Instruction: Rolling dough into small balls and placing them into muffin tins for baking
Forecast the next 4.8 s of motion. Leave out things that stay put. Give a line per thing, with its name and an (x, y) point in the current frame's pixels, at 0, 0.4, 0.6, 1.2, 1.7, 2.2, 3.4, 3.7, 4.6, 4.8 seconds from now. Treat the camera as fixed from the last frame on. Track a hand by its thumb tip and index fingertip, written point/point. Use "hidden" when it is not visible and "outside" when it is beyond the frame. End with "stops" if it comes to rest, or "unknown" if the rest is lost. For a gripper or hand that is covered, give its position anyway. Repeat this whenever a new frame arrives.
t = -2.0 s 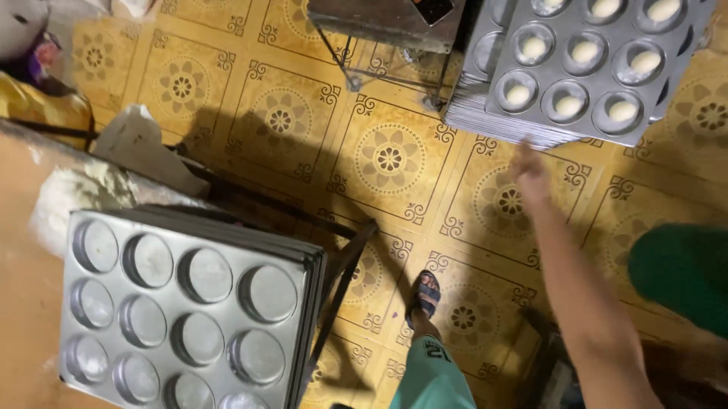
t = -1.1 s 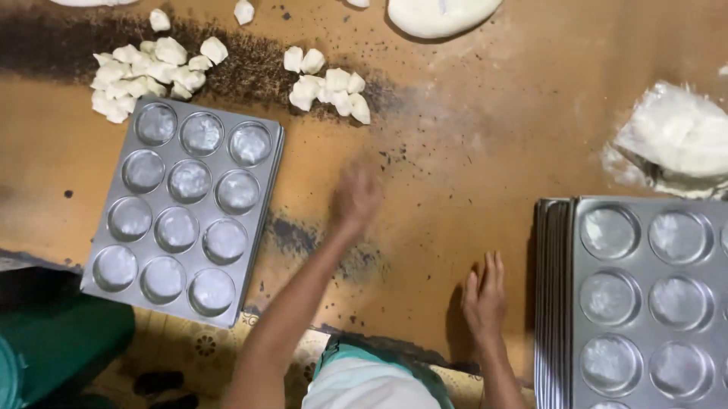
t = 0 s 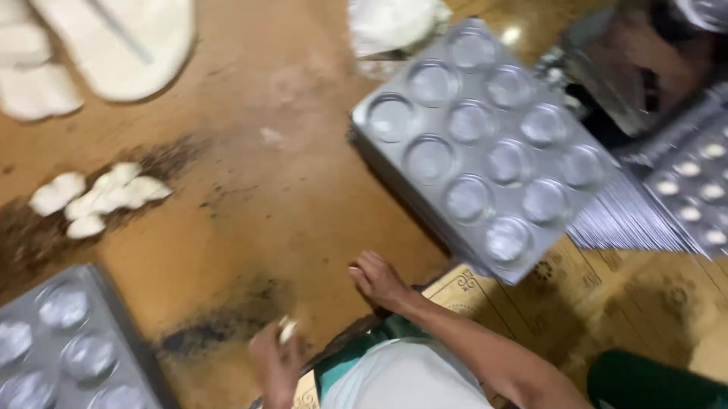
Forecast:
small dough ball: (287, 331) hidden hidden hidden (251, 260) hidden (398, 119) stops
small dough ball: hidden hidden hidden hidden hidden hidden hidden hidden (308, 275) (344, 267)
left hand: (294, 333)/(281, 323) (300, 287)/(275, 284) (277, 293)/(271, 289) (271, 264)/(254, 258) (259, 239)/(244, 233) (251, 197)/(238, 191) (407, 126)/(382, 104) (159, 207)/(134, 189) (276, 295)/(263, 280) (244, 264)/(196, 275)
right hand: (348, 273)/(348, 271) (363, 267)/(364, 259) (380, 257)/(371, 247) (344, 235)/(343, 231) (331, 203)/(327, 200) (299, 171)/(296, 170) (427, 76)/(427, 60) (309, 227)/(300, 207) (293, 280)/(286, 260) (329, 275)/(326, 267)

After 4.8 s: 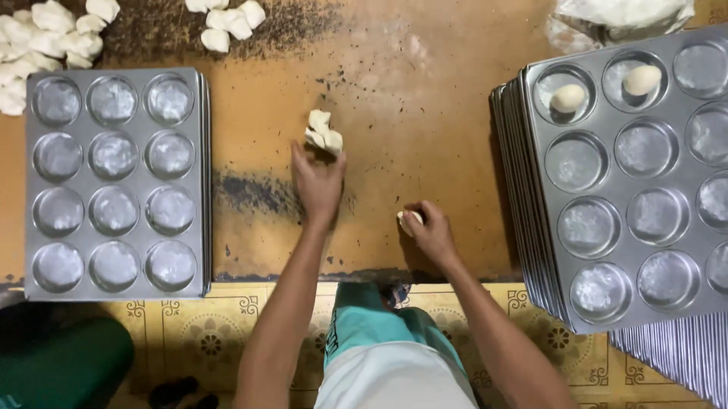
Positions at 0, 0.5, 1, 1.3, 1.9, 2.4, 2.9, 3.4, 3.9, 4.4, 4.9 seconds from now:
small dough ball: hidden (334, 232) (337, 238) (362, 239) (341, 221) (324, 206) hidden hidden hidden hidden (421, 116)
small dough ball: hidden hidden hidden (379, 246) hidden hidden hidden hidden hidden hidden (519, 146)
small dough ball: (407, 218) (384, 122) stops
small dough ball: hidden (417, 191) (416, 90) stops
left hand: (344, 156)/(297, 140) (356, 236)/(340, 222) (343, 242)/(338, 238) (361, 236)/(356, 231) (353, 216)/(341, 206) (331, 198)/(325, 187) (340, 136)/(325, 128) (354, 116)/(338, 101) (358, 89)/(353, 79) (372, 63)/(367, 51) (444, 119)/(440, 99)
right hand: (402, 215)/(403, 205) (445, 204)/(442, 193) (441, 247)/(435, 237) (375, 253)/(378, 225) (424, 203)/(431, 190) (443, 202)/(442, 198) (444, 153)/(443, 147) (430, 126)/(427, 126) (433, 120)/(433, 110) (434, 90)/(434, 83) (545, 138)/(544, 129)

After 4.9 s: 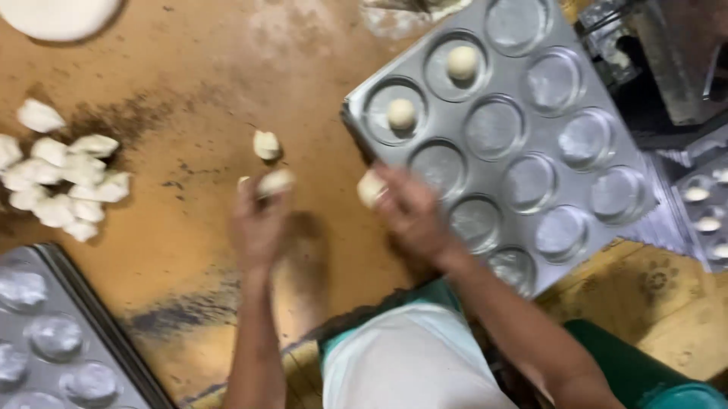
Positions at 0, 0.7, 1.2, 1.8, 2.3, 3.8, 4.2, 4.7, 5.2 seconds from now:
small dough ball: (274, 183) (443, 172) stops
small dough ball: (371, 189) (510, 33) stops
small dough ball: (255, 185) (259, 184) (294, 278) hidden hidden hidden hidden (513, 128) (504, 135)
small dough ball: (266, 144) (266, 144) hidden hidden hidden hidden hidden (572, 81) hidden
left hand: (289, 191)/(274, 173) (262, 186)/(239, 172) (281, 288)/(275, 269) (246, 324)/(226, 309) (226, 279)/(211, 269) (208, 180)/(199, 172) (235, 211)/(229, 195) (515, 141)/(511, 125) (181, 237)/(173, 240)
right hand: (380, 190)/(376, 180) (327, 223)/(325, 199) (271, 272)/(263, 253) (330, 277)/(329, 270) (329, 239)/(329, 238) (261, 155)/(258, 152) (285, 180)/(278, 174) (581, 95)/(590, 77) (306, 231)/(296, 208)

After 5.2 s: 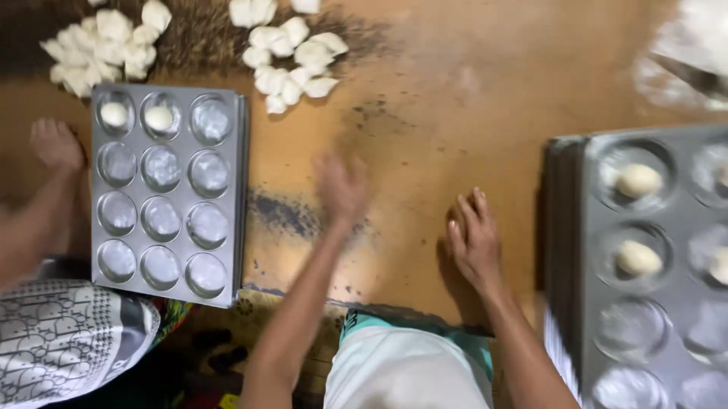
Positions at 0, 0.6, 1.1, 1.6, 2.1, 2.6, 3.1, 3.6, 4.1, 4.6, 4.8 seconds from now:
small dough ball: hidden hidden hidden hidden hidden hidden hidden hidden (508, 244) (633, 342) (633, 342)
small dough ball: hidden hidden hidden hidden hidden hidden hidden hidden (574, 280) (721, 338) (721, 338)
small dough ball: hidden (314, 90) (349, 163) stops
left hand: (360, 162)/(349, 159) (271, 94)/(260, 84) (345, 288)/(344, 282) (360, 260)/(358, 246) (387, 204)/(380, 193) (401, 189)/(390, 171) (404, 166)/(403, 153) (440, 138)/(436, 128) (529, 270)/(529, 247) (535, 289)/(534, 264) (418, 164)/(399, 136)
right hand: (453, 223)/(462, 199) (429, 201)/(437, 178) (442, 286)/(447, 281) (453, 279)/(455, 276) (466, 219)/(467, 217) (463, 194)/(461, 197) (466, 163)/(466, 163) (470, 136)/(472, 128) (615, 313)/(633, 292) (623, 340)/(630, 312) (457, 236)/(469, 213)

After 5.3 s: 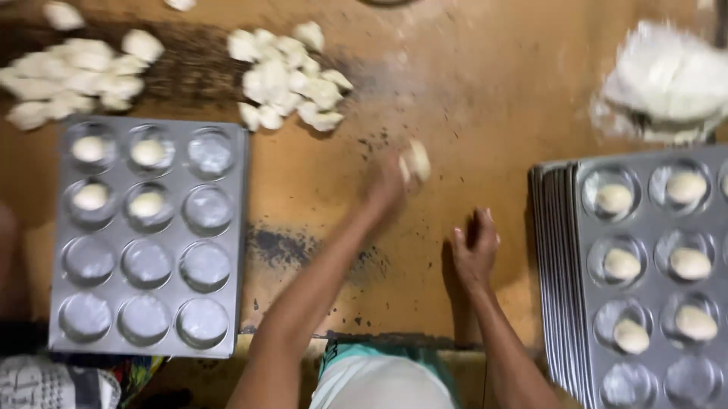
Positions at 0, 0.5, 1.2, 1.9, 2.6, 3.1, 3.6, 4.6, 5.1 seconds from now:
small dough ball: (407, 168) (384, 201) (350, 250) hidden hidden (532, 305) (563, 331) (643, 395) (643, 395)
small dough ball: (419, 159) hidden hidden hidden hidden outside outside stops
small dough piece: hidden hidden hidden hidden hidden hidden hidden (396, 228) (459, 280)
small dough piece: hidden hidden hidden hidden hidden hidden hidden (396, 263) (463, 314)
left hand: (405, 164)/(405, 142) (371, 291)/(361, 283) (394, 270)/(383, 257) (406, 219)/(399, 206) (443, 182)/(439, 176) (615, 351)/(606, 323) (548, 325)/(542, 304) (402, 264)/(392, 239) (448, 307)/(452, 282)
right hand: (447, 233)/(464, 210) (482, 323)/(489, 319) (478, 283)/(477, 278) (480, 215)/(479, 221) (478, 169)/(475, 167) (718, 339)/outside (719, 318)/(726, 302) (410, 264)/(415, 245) (459, 316)/(467, 305)

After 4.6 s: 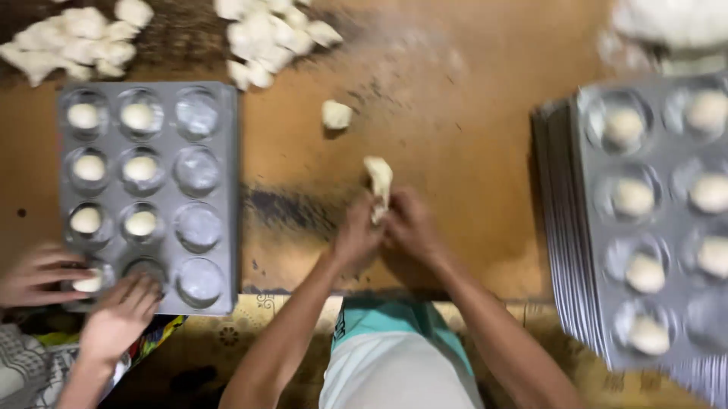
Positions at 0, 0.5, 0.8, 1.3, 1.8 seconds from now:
small dough piece: (378, 175) (449, 230) (379, 249) hidden hidden
small dough piece: (379, 210) (452, 262) hidden hidden hidden
left hand: (385, 213)/(373, 186) (438, 259)/(442, 233) (394, 239)/(371, 219) (401, 251)/(396, 239) (405, 188)/(395, 176)
right hand: (393, 210)/(397, 190) (448, 265)/(456, 253) (516, 283)/(517, 281) (492, 265)/(492, 253) (487, 203)/(486, 197)

